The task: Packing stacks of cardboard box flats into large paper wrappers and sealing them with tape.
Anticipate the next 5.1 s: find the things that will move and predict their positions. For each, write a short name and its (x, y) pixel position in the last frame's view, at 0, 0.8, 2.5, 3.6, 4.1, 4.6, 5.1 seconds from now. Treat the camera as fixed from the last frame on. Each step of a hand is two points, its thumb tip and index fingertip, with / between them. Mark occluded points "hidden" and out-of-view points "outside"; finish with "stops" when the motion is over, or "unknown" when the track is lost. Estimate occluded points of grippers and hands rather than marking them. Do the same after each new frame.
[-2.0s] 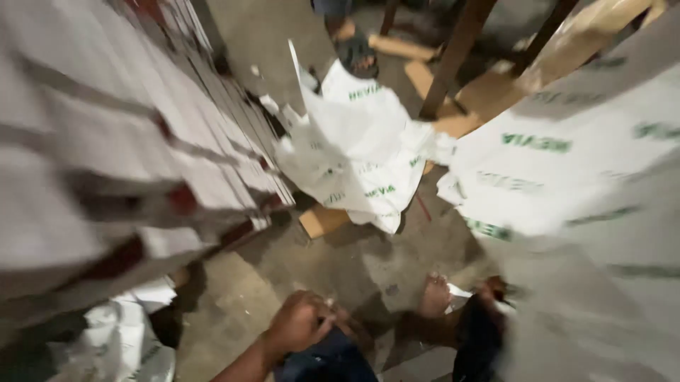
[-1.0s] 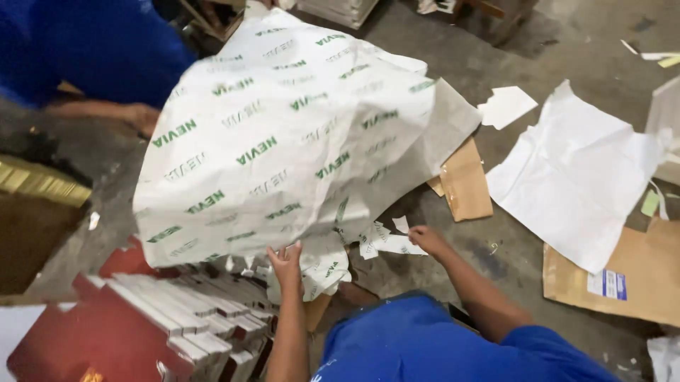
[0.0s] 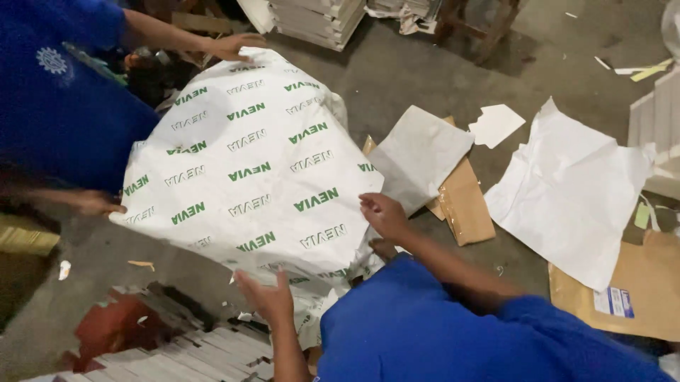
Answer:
white NEVIA wrapping paper sheet: (253, 170) (294, 218) (312, 223) (303, 223) (312, 214) (298, 211) (282, 218)
left hand: (280, 268)/(235, 270) (297, 255)/(263, 254) (284, 247)/(245, 255) (279, 255)/(232, 279) (281, 254)/(235, 275) (268, 270)/(249, 280) (264, 271)/(250, 280)
right hand: (363, 208)/(363, 197) (304, 212)/(292, 186) (292, 185)/(285, 164) (297, 183)/(289, 153) (299, 183)/(291, 153) (299, 177)/(292, 152) (292, 186)/(285, 162)

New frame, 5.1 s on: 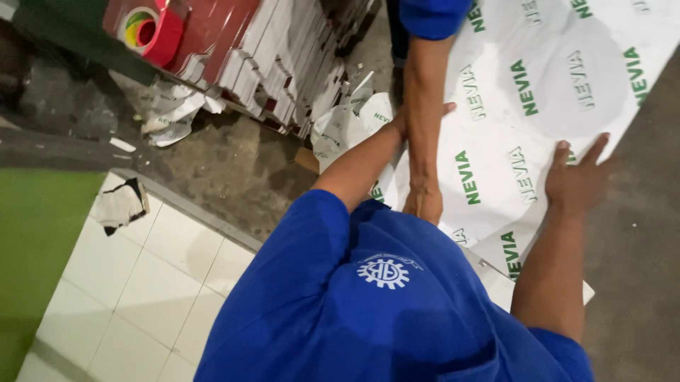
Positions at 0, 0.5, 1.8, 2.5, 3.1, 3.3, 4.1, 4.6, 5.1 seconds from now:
white NEVIA wrapping paper sheet: (515, 127) (489, 140) (495, 120) (498, 119) (498, 120) (498, 119) (501, 120) (510, 140) (512, 153)
left hand: (450, 103)/(441, 85) (410, 112)/(409, 108) (440, 96)/(412, 75) (442, 94)/(414, 71) (445, 95)/(417, 70) (443, 96)/(415, 73) (443, 96)/(418, 74) (448, 102)/(422, 79) (439, 93)/(437, 83)
right hand: (564, 144)/(610, 137) (555, 144)/(601, 136) (549, 140)/(594, 131) (555, 139)/(604, 130) (556, 141)/(603, 134) (554, 141)/(602, 132) (554, 139)/(601, 131) (562, 145)/(613, 137) (607, 158)/(630, 147)

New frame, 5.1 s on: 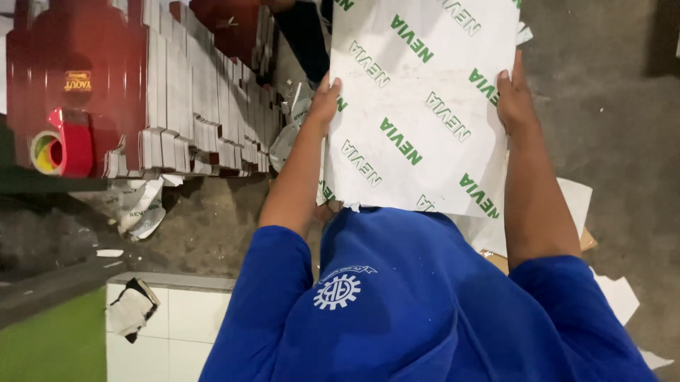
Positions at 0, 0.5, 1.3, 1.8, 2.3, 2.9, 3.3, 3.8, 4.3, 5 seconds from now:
white NEVIA wrapping paper sheet: (416, 106) (432, 173) (427, 167) (427, 167) (427, 167) (427, 167) (427, 167) (414, 168) stops
stack of red cardboard box flats: hidden (428, 61) (433, 85) (436, 91) (436, 92) (432, 100) (435, 101) (434, 107) stops
left hand: (340, 80)/(336, 71) (315, 87)/(332, 85) (328, 113)/(328, 106) (354, 135)/(347, 122) (363, 133)/(336, 107) (367, 130)/(343, 114) (364, 129)/(337, 119) (346, 175)/(347, 169) (354, 179)/(343, 172) (356, 189)/(354, 194)
right hand: (504, 71)/(519, 52) (565, 73)/(519, 61) (541, 126)/(531, 103) (491, 133)/(508, 127) (472, 138)/(502, 117) (488, 136)/(513, 125) (493, 134)/(515, 127) (493, 134)/(516, 126) (500, 133)/(521, 122) (496, 143)/(511, 134)

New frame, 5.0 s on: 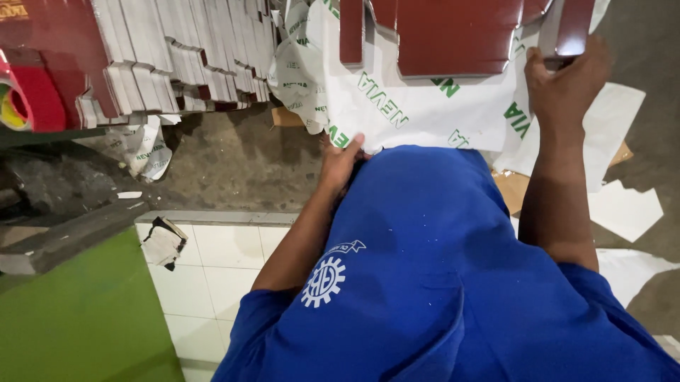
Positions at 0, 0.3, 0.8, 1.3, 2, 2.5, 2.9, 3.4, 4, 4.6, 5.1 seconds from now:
stack of red cardboard box flats: (457, 27) (456, 11) outside outside outside outside outside outside outside (453, 18) outside
left hand: (363, 138)/(361, 143) (330, 101)/(321, 97) outside outside outside outside outside outside outside (284, 35)/(300, 15) (321, 70)/(312, 56)
right hand: (534, 65)/(555, 51) (531, 63)/(563, 47) outside outside (576, 7)/outside (568, 15)/outside (565, 13)/outside (560, 16)/outside (558, 17)/outside (611, 29)/outside (587, 47)/(582, 9)

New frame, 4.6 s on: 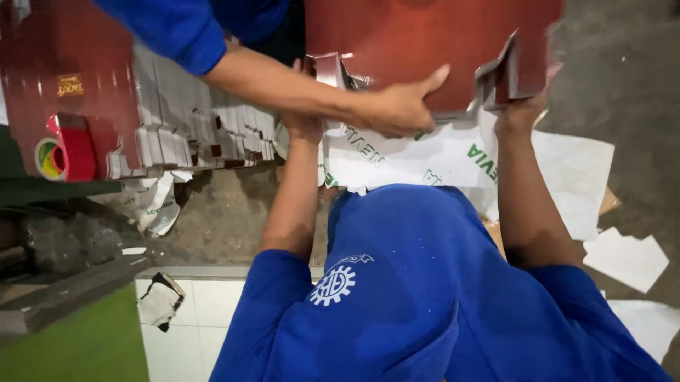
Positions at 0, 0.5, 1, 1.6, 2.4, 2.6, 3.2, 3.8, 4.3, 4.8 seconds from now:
stack of red cardboard box flats: (425, 69) (407, 52) (403, 9) outside (419, 49) (420, 48) (414, 22) outside outside outside
left hand: (283, 86)/(297, 70) (316, 114)/(308, 103) (360, 113)/(368, 122) (341, 107)/(323, 107) (327, 111)/(319, 107) (325, 109)/(320, 102) (290, 71)/(290, 59) (301, 12)/(311, 24) (306, 22)/(308, 26) (308, 27)/(312, 34)
right hand: (555, 73)/(540, 46) (533, 87)/(526, 58) (468, 94)/(491, 83) (471, 94)/(492, 88) (480, 102)/(489, 94) (489, 97)/(495, 94) (570, 49)/(559, 27) outside/(512, 1) (521, 3)/outside (518, 7)/(511, 4)

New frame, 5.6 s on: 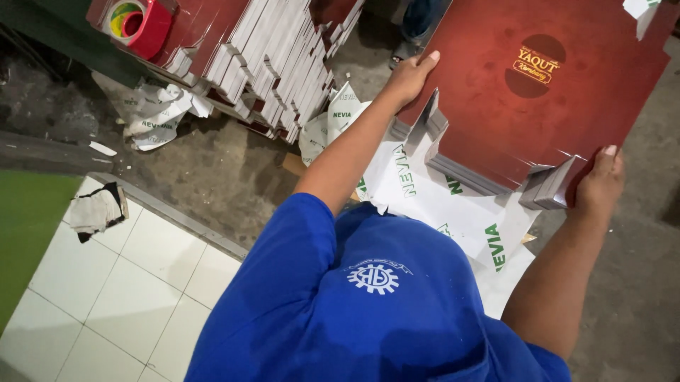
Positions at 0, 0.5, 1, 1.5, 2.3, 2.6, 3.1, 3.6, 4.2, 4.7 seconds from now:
stack of red cardboard box flats: (531, 74) (530, 73) (532, 72) (525, 74) (521, 105) (532, 78) (538, 73) (538, 72) (549, 78) (535, 111)
left hand: (437, 53)/(433, 58) (434, 52)/(429, 61) (439, 53)/(418, 43) (430, 56)/(425, 50) (403, 49)/(416, 53) (388, 52)/(418, 47) (390, 61)/(414, 52) (403, 126)/(405, 103) (424, 131)/(409, 105) (434, 125)/(413, 105)
right hand: (614, 146)/(600, 136) (611, 145)/(601, 135) (615, 148)/(604, 138) (606, 147)/(608, 135) (629, 147)/(606, 129) (640, 155)/(613, 127) (639, 187)/(607, 155) (543, 195)/(570, 191) (550, 195)/(578, 201) (563, 192)/(587, 198)

